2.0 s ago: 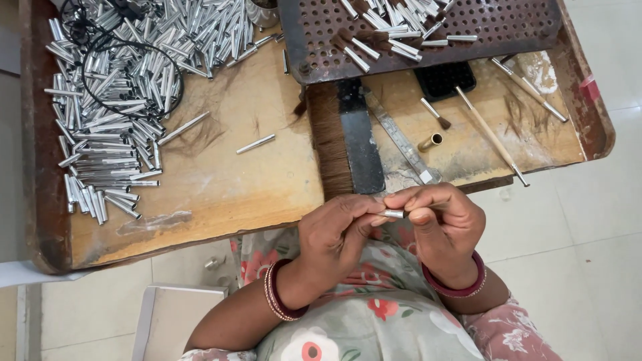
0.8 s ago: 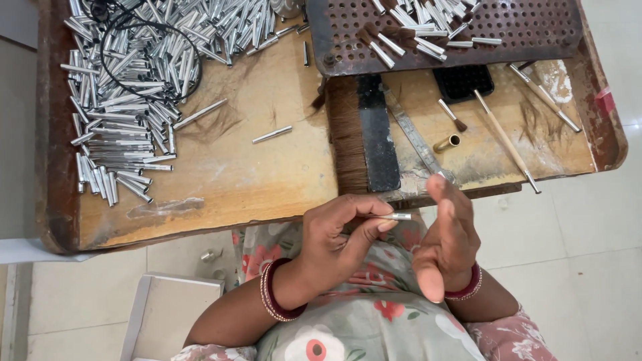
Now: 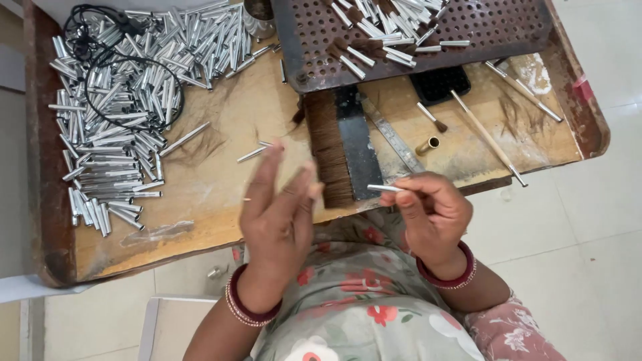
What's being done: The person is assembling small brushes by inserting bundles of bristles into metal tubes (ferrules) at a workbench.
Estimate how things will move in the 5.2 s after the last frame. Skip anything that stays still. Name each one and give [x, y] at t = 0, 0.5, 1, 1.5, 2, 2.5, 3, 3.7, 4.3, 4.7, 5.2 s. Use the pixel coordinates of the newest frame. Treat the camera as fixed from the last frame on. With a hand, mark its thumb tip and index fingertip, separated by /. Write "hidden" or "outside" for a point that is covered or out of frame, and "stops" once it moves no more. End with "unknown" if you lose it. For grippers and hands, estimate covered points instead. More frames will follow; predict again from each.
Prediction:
silver ferrule with brown bristles: [385, 189] [331, 188] [328, 189] [335, 200] [386, 227] [379, 233] [401, 222] [385, 227] [383, 237] [381, 233] [412, 230]
wooden push stick with metal tip: [488, 137] [495, 141] [401, 215] [468, 148] [507, 128] stops
left hand: [314, 187]/[311, 165] [328, 193]/[329, 184] [325, 194]/[325, 184] [343, 205]/[336, 198] [382, 233]/[376, 213] [359, 219]/[362, 221] [312, 196]/[331, 189] [386, 237]/[380, 222] [364, 220]/[370, 218] [365, 216]/[370, 218] [411, 238]/[403, 218]
right hand: [408, 199]/[407, 185] [490, 144]/[508, 139] [398, 215]/[406, 203] [462, 159]/[470, 149] [384, 236]/[388, 215] [383, 243]/[386, 225] [412, 232]/[405, 214] [386, 246]/[382, 223] [379, 236]/[383, 227] [377, 233]/[385, 225] [408, 240]/[425, 226]

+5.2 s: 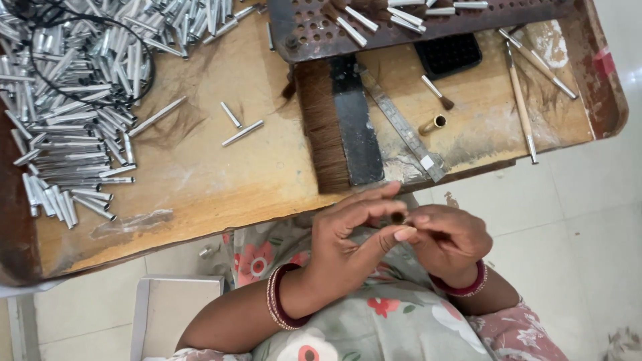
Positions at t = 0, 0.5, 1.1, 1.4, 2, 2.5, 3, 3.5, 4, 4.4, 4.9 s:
silver ferrule with brown bristles: [407, 223] [442, 187] [464, 102] hidden hidden hidden hidden hidden hidden hidden hidden
tuft of brown bristles: hidden hidden hidden hidden hidden [333, 187] [366, 213] [373, 225] [389, 226] [447, 131] [444, 143]
left hand: [406, 234]/[398, 212] [423, 232]/[415, 219] [321, 181]/[312, 165] [331, 198]/[313, 148] [293, 197]/[267, 171] [328, 202]/[322, 191] [356, 220]/[348, 223] [361, 229]/[358, 233] [385, 230]/[383, 237] [413, 205]/[406, 146] [413, 160]/[443, 103]
right hand: [404, 233]/[422, 218] [448, 191]/[448, 183] [479, 110]/[485, 104] [434, 111]/[441, 84] [338, 195]/[339, 185] [341, 185]/[349, 183] [377, 215]/[394, 212] [381, 230]/[389, 216] [394, 241]/[397, 219] [464, 125]/[462, 127] [445, 139]/[445, 131]

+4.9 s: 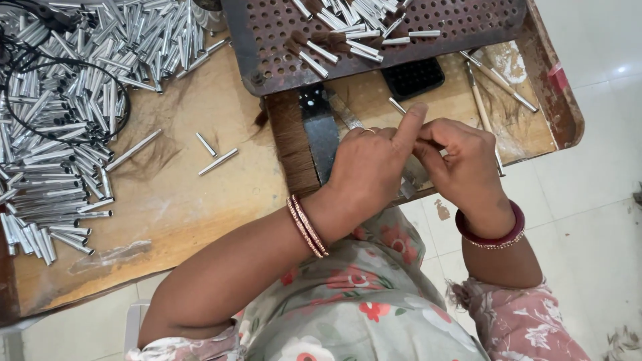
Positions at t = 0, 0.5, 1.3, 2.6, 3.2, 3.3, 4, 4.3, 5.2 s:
short silver ferrule: [207, 144] [207, 144] [207, 144] [207, 144] [207, 144] [207, 144] [207, 144] [215, 143] [360, 222]
tuft of brown bristles: [419, 142] [412, 133] [409, 137] [403, 192] [386, 200] [383, 201] hidden hidden [376, 217]
left hand: [392, 160]/[416, 106] [381, 168]/[368, 116] [271, 180]/[251, 172] [393, 200]/[390, 185] [348, 200]/[350, 208] [353, 201]/[355, 208] [310, 183]/[310, 174] [211, 151]/[211, 138] [345, 224]/[349, 213]
right hand: [420, 139]/[420, 132] [407, 144]/[444, 102] [389, 149]/[404, 138] [430, 190]/[420, 185] [446, 178]/[452, 172] [415, 200]/[430, 160] [394, 208]/[400, 195] [412, 198]/[417, 186] [390, 217]/[384, 211]

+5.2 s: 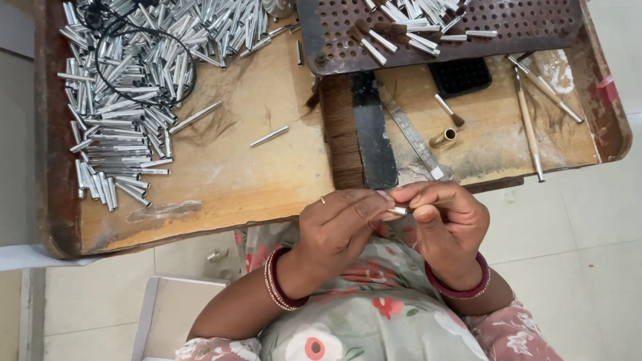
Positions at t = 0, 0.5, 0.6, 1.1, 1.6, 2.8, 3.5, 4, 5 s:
short silver ferrule: [395, 211] [393, 215] [391, 216] [385, 216] [382, 207] [342, 169] [347, 181] [393, 216] [390, 224]
wooden push stick with metal tip: [529, 124] [529, 124] [529, 124] [529, 124] [529, 124] [428, 208] [468, 200] [520, 103] [520, 103]
tuft of brown bristles: [409, 209] [401, 209] [398, 210] [409, 214] hidden hidden [329, 176] hidden hidden
left hand: [379, 212]/[385, 200] [377, 218]/[385, 204] [380, 218]/[384, 205] [384, 220]/[381, 209] [383, 218]/[380, 208] [339, 176]/[341, 166] [349, 187]/[346, 183] [398, 221]/[388, 208] [370, 205]/[374, 210]
right hand: [425, 209]/[418, 204] [400, 225]/[410, 207] [396, 227]/[405, 207] [411, 260]/[423, 185] [400, 227]/[400, 208] [419, 209]/[434, 193] [443, 178]/[444, 173] [393, 226]/[398, 205] [393, 235]/[402, 223]

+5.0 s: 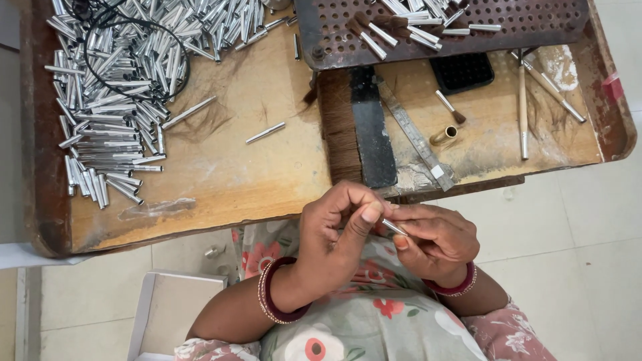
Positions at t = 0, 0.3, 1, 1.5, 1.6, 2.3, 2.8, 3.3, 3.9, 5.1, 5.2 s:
short silver ferrule: [394, 228] [395, 227] [441, 217] [458, 201] [457, 200] [448, 51] outside outside hidden hidden hidden
tuft of brown bristles: hidden hidden [428, 206] [449, 193] [448, 191] hidden hidden hidden hidden hidden hidden
left hand: [374, 207]/[378, 212] [376, 205]/[380, 210] [416, 236]/[418, 213] [432, 252]/[422, 243] [431, 252]/[421, 241] [309, 158]/[305, 150] [305, 173]/[301, 161] [259, 163]/[244, 147] [264, 134]/[256, 123] [330, 182]/[325, 77] [337, 183]/[323, 73]
right hand: [397, 237]/[405, 225] [397, 234]/[408, 224] [438, 222]/[449, 214] [465, 212]/[465, 204] [464, 211]/[462, 202] outside [636, 90]/[638, 73] [549, 102]/[537, 79] [528, 100]/[530, 73] [362, 145]/[361, 130] [420, 107]/[436, 63]

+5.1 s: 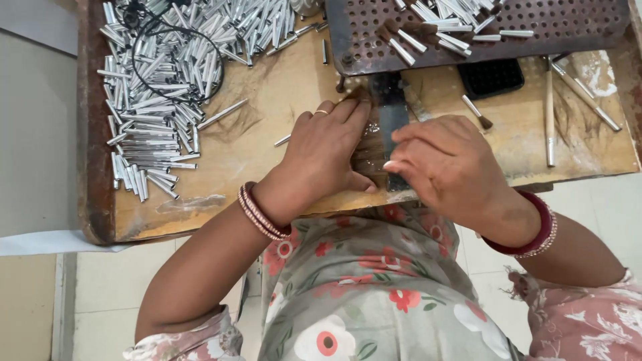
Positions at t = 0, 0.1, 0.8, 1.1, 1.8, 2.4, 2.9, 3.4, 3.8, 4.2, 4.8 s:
wooden push stick with metal tip: [550, 112] [550, 112] [550, 112] [550, 112] [596, 126] [440, 220] [435, 220] [455, 205] [598, 129] [594, 117] [594, 117]
brass cylindrical bristle mould: [492, 144] [492, 144] [443, 195] [406, 174] [336, 154] [344, 171] [365, 188] [321, 171] [363, 181] [424, 224] [535, 149]
left hand: [365, 196]/[366, 97] [372, 197]/[365, 95] [433, 180]/[448, 169] [394, 171]/[398, 155] [325, 154]/[325, 141] [327, 163]/[343, 151] [349, 188]/[355, 169] [293, 164]/[311, 150] [341, 168]/[361, 159] [396, 201]/[418, 197] [481, 205]/[490, 173]
right hand: [399, 164]/[399, 151] [459, 131]/[478, 90] [445, 199]/[460, 184] [468, 192]/[505, 159] [592, 160]/[600, 166] [453, 229]/[462, 217] [447, 228]/[452, 215] [475, 218]/[468, 204] [583, 131]/[622, 116] [448, 253]/[465, 210] [533, 147]/[545, 134]

